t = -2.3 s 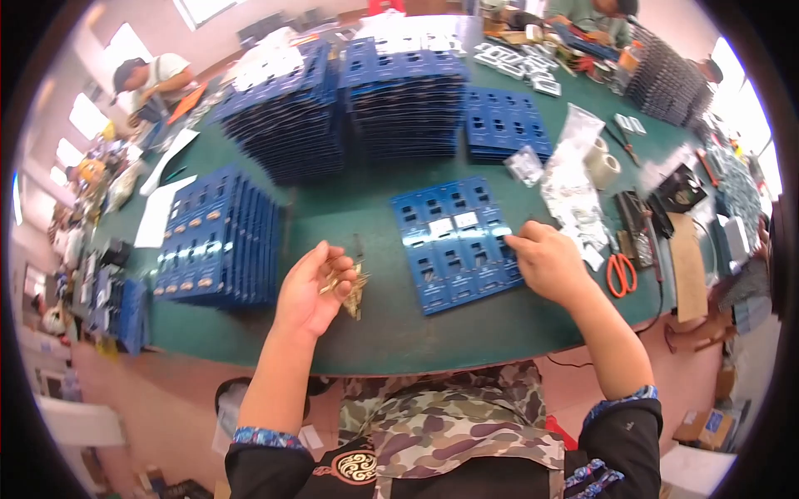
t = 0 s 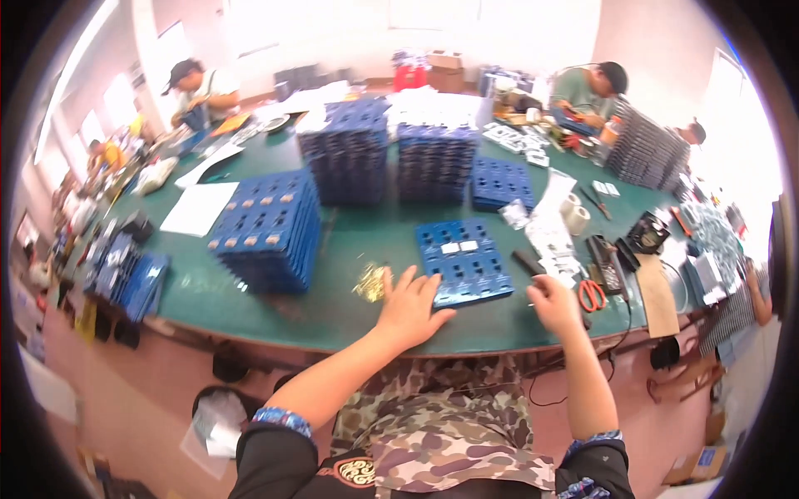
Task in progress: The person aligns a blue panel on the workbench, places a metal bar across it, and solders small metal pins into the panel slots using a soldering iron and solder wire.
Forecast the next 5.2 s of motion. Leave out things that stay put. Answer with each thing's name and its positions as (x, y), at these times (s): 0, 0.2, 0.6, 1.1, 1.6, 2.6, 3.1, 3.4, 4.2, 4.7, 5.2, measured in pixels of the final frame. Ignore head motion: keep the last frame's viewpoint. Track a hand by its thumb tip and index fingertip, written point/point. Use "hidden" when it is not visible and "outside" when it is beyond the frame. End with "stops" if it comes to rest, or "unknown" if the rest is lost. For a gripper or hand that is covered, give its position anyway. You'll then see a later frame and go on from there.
blue slotted panel with white labels: (463, 261) (465, 265) (467, 280) (468, 285) (468, 285) (468, 285) hidden hidden hidden hidden hidden
blue slotted panel: (502, 180) (502, 180) (502, 180) (502, 180) (508, 184) (521, 205) (474, 273) (471, 274) (476, 268) stops
small clear plastic bag of parts: (514, 215) (514, 215) (514, 215) (524, 228) stops
left hand: (449, 311)/(434, 277) (446, 314)/(433, 281) (438, 333)/(426, 299) (417, 329)/(410, 306) (415, 328)/(413, 313) (418, 313)/(415, 297) (437, 312)/(428, 294) (436, 315)/(426, 297) (451, 302)/(440, 273) (479, 315)/(471, 272) (485, 310)/(481, 264)
right hand: (535, 287)/(537, 276) (506, 294)/(514, 279) (509, 312)/(517, 299) (519, 242)/(515, 232) (527, 207)/(547, 216) (564, 254)/(563, 261) (509, 308)/(515, 315) (509, 313)/(519, 311) (502, 303)/(512, 283) (488, 296)/(498, 270) (511, 295)/(515, 274)

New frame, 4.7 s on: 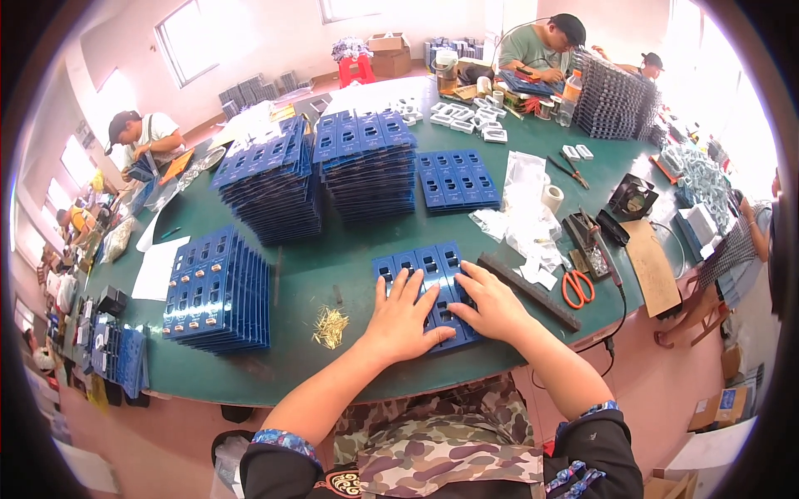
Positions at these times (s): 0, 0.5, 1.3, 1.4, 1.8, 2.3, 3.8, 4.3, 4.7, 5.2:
long dark metal bar: (531, 292) (531, 292) (531, 292) (531, 292) (531, 292) (531, 292) (446, 285) (418, 292) stops
left hand: (448, 333)/(432, 286) (454, 326)/(441, 275) (419, 309)/(404, 262) (417, 308)/(405, 262) (431, 311)/(419, 262) (454, 327)/(449, 276) (460, 379)/(451, 321) (459, 383)/(453, 324) stops
right hand: (455, 310)/(462, 277) (479, 306)/(480, 281) (484, 344)/(484, 323) (486, 345)/(486, 326) (483, 339)/(484, 317) (477, 335)/(479, 313) (469, 296)/(461, 273) (438, 297)/(425, 282) (438, 301)/(426, 284) (455, 287)/(444, 264)

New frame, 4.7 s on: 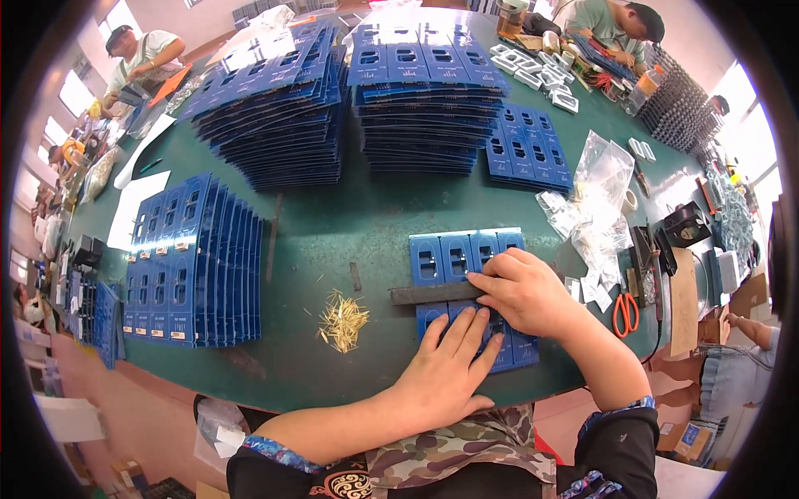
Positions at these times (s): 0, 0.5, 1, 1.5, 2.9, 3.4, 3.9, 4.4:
long dark metal bar: (464, 291) (467, 288) (469, 291) (483, 283) stops
gray and red soldering iron: (655, 269) (655, 269) (655, 269) (655, 269) (655, 269) (655, 269) (651, 274) (596, 365)
thin silver solder wire: hidden hidden hidden hidden (457, 441) (493, 431) (499, 403) (583, 391)
left hand: (487, 402)/(498, 337) (483, 400)/(497, 341) (478, 395)/(493, 342) (433, 385)/(439, 355) (442, 452)/(438, 444) (481, 439)/(474, 431) (472, 416)/(472, 414) (582, 385)/(582, 390)
right hand: (486, 303)/(475, 280) (512, 294)/(506, 262) (518, 298)/(510, 278) (528, 363)/(529, 345) (473, 453)/(477, 443) (512, 439)/(510, 432) (647, 288)/(652, 288) (590, 383)/(597, 375)

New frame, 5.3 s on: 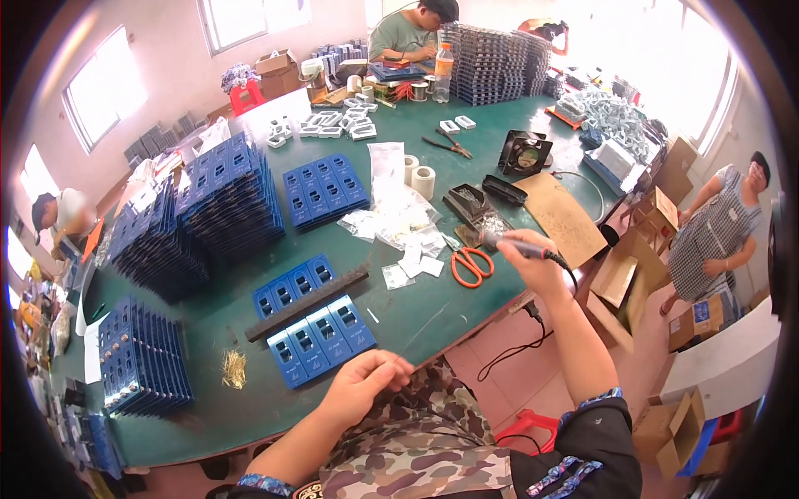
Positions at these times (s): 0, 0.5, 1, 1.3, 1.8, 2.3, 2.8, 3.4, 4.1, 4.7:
gray and red soldering iron: (512, 246) (522, 265) (526, 240) (533, 248) (505, 274) (528, 299) (535, 307) (474, 297) (431, 293) (421, 304)
thin silver solder wire: (413, 369) (372, 397) (376, 395) (376, 397) (377, 397) (375, 395) (341, 393) (319, 339) (345, 325) (351, 330)
left hand: (391, 367)/(400, 375) (346, 390)/(354, 397) (345, 392)/(355, 398) (347, 395)/(356, 399) (348, 395)/(357, 399) (348, 392)/(357, 396) (325, 397)/(334, 391) (304, 350)/(315, 339) (330, 345)/(332, 331) (333, 352)/(337, 336)
right hand: (506, 250)/(508, 241) (517, 271)/(518, 260) (524, 229)/(521, 242) (540, 250)/(541, 249) (512, 288)/(502, 277) (533, 318)/(533, 307) (565, 318)/(554, 298) (497, 298)/(496, 284) (445, 296)/(450, 287) (435, 315)/(438, 303)

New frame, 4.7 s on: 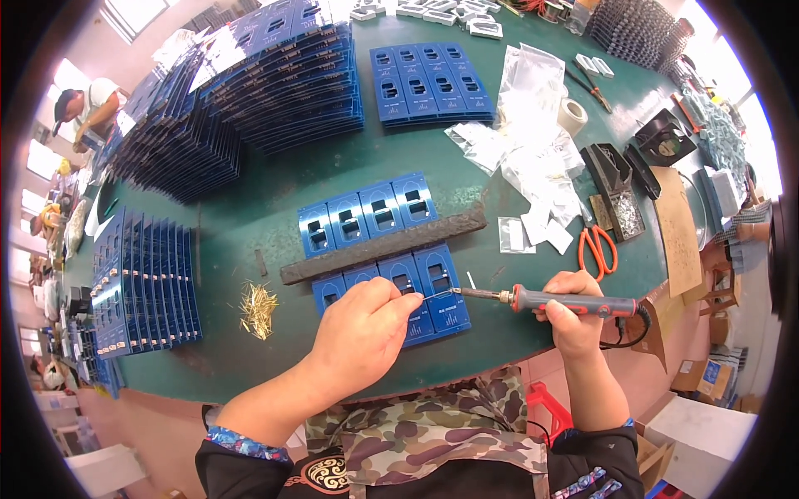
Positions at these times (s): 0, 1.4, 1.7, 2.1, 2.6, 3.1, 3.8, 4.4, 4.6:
thin silver solder wire: (437, 294) (440, 296) (439, 296) (440, 295) (436, 275) stops
left hand: (403, 318)/(416, 300) (407, 318)/(422, 301) (405, 319)/(421, 302) (407, 318)/(422, 301) (406, 300)/(418, 282) stops

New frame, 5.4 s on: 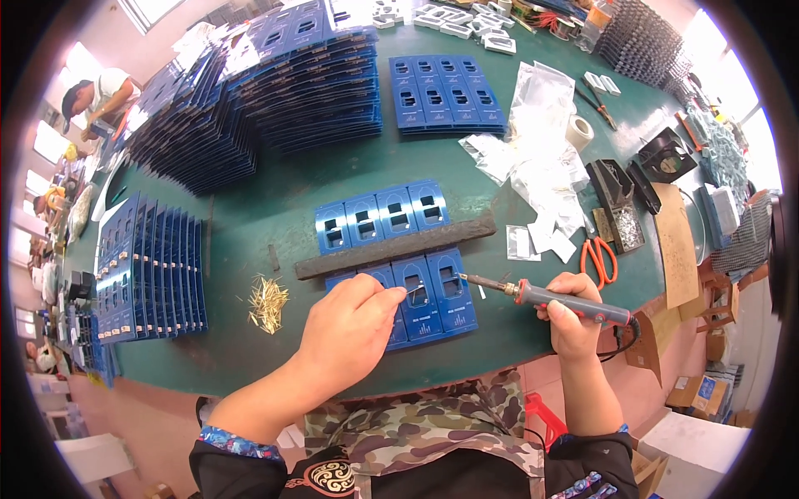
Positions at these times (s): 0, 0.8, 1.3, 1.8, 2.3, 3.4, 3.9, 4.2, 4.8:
gray and red soldering iron: (549, 298) (518, 299) (521, 301) (524, 302) (523, 305) (519, 310) (520, 310) (518, 311) (524, 309)
right hand: (549, 306)/(555, 291) (514, 308)/(521, 291) (516, 310)/(523, 295) (521, 311)/(528, 296) (513, 312)/(522, 295) (513, 318)/(522, 302) (514, 316)/(524, 302) (511, 319)/(520, 303) (517, 319)/(527, 303)

